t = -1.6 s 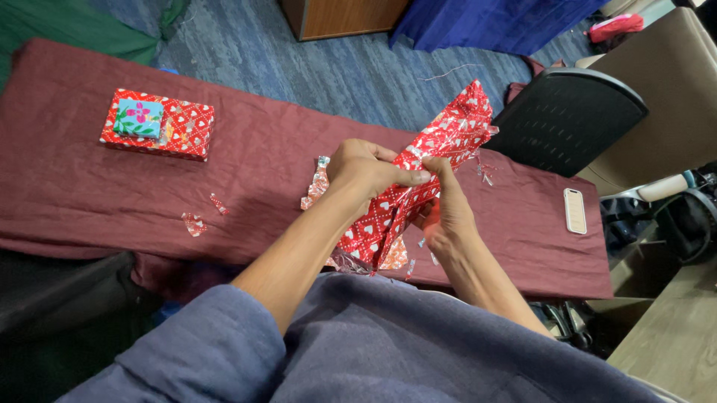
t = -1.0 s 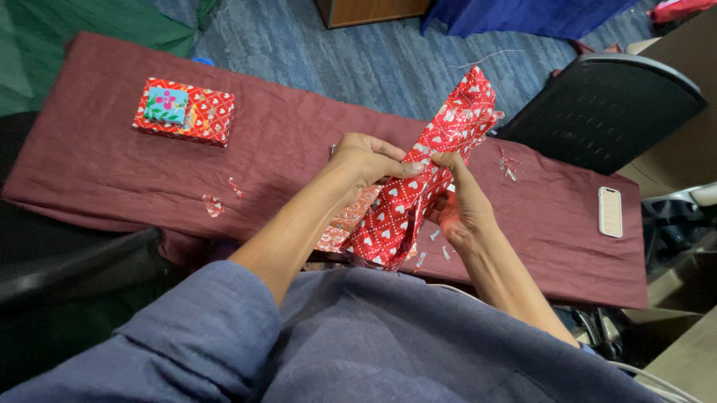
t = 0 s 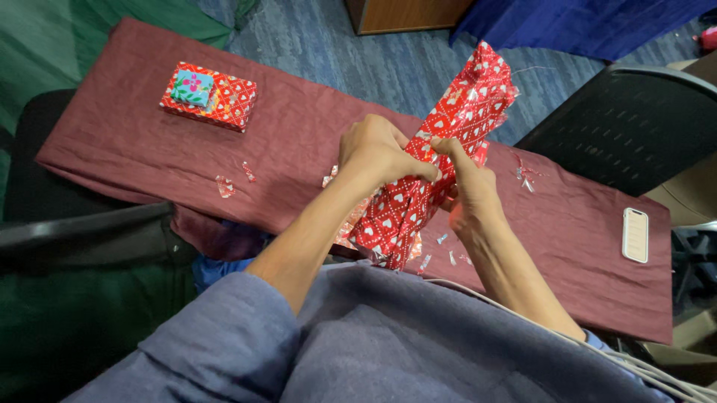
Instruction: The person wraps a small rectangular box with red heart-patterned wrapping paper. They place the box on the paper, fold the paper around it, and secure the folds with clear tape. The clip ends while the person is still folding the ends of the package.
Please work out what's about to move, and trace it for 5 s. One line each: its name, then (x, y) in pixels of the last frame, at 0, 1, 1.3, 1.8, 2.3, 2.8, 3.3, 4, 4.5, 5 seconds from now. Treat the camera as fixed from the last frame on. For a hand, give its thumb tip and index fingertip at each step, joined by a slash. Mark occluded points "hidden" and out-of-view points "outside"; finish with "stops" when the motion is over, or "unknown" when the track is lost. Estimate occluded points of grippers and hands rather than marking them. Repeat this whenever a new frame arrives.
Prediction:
long package in red heart-patterned wrapping paper: (437, 157) (432, 181) (432, 182) (438, 176) (431, 151) (416, 113) (416, 95) (438, 154) (435, 163) (426, 179)
left hand: (431, 178)/(406, 167) (428, 177)/(417, 171) (421, 173)/(415, 170) (374, 184)/(385, 181) (444, 193)/(422, 143) (429, 120)/(417, 109) (405, 73)/(403, 66) (450, 125)/(446, 116) (446, 136)/(443, 130) (449, 151)/(445, 141)
right hand: (440, 147)/(435, 146) (446, 164)/(439, 168) (447, 165)/(439, 168) (477, 140)/(449, 151) (482, 132)/(442, 135) (472, 144)/(418, 164) (491, 121)/(506, 96) (469, 131)/(461, 124) (476, 130)/(464, 126) (482, 122)/(470, 133)

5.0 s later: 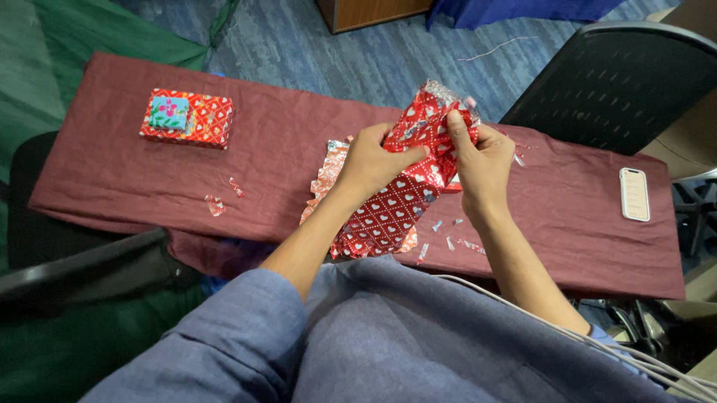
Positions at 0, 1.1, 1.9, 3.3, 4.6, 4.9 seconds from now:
long package in red heart-patterned wrapping paper: (406, 179) (427, 159) (418, 167) (409, 184) (407, 185) (402, 185)
left hand: (424, 149)/(419, 139) (418, 125)/(395, 122) (374, 123)/(366, 107) (362, 181)/(354, 177) (353, 174)/(360, 170) (350, 166)/(342, 152)
right hand: (452, 116)/(443, 128) (441, 131)/(435, 137) (424, 149)/(423, 148) (409, 169)/(416, 166) (411, 164)/(411, 158) (408, 163)/(408, 155)

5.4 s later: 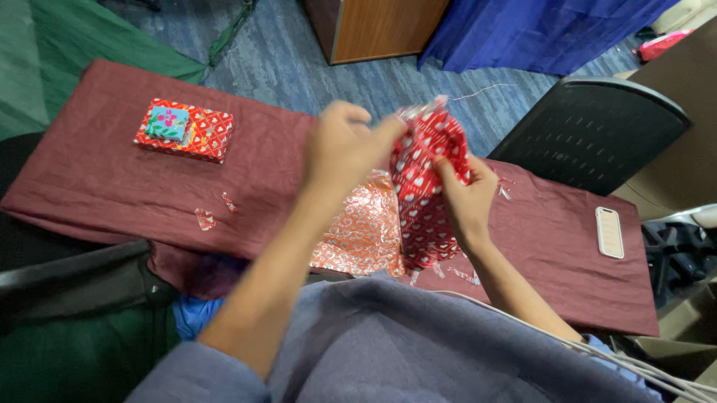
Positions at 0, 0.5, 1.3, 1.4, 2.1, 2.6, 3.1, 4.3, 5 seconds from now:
long package in red heart-patterned wrapping paper: (426, 179) (449, 165) (443, 165) (439, 159) (443, 164) (419, 169) (438, 172) (458, 174) (456, 175)
left hand: (402, 126)/(371, 120) (442, 151)/(431, 149) (434, 142)/(427, 149) (427, 139)/(427, 146) (434, 143)/(434, 155) (392, 148)/(387, 138) (422, 140)/(388, 131) (453, 165)/(447, 152) (457, 146)/(461, 143)
right hand: (441, 159)/(436, 163) (470, 143)/(460, 150) (459, 143)/(474, 124) (455, 140)/(470, 122) (469, 154)/(466, 156) (441, 166)/(449, 162) (457, 158)/(456, 165) (481, 153)/(477, 159) (478, 148)/(476, 147)

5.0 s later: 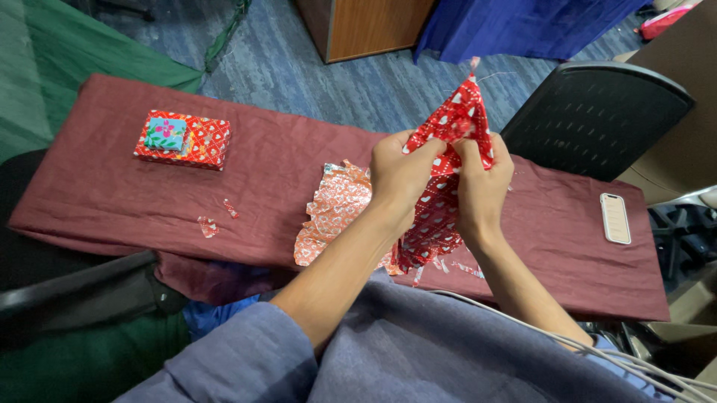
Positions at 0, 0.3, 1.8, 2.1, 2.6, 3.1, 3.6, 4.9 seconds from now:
long package in red heart-patterned wrapping paper: (444, 170) (440, 169) (454, 177) (462, 160) (453, 176) (442, 170) (437, 174) (419, 185)
left hand: (441, 141)/(446, 138) (432, 126)/(434, 132) (463, 112)/(448, 125) (458, 110)/(447, 118) (451, 130)/(440, 137) (438, 130)/(428, 134) (433, 131)/(425, 135) (415, 118)/(414, 123)
right hand: (463, 141)/(462, 141) (450, 146)/(473, 128) (457, 141)/(460, 127) (492, 122)/(487, 104) (505, 91)/(492, 104) (512, 98)/(496, 106) (489, 97)/(477, 96) (482, 128)/(470, 118)

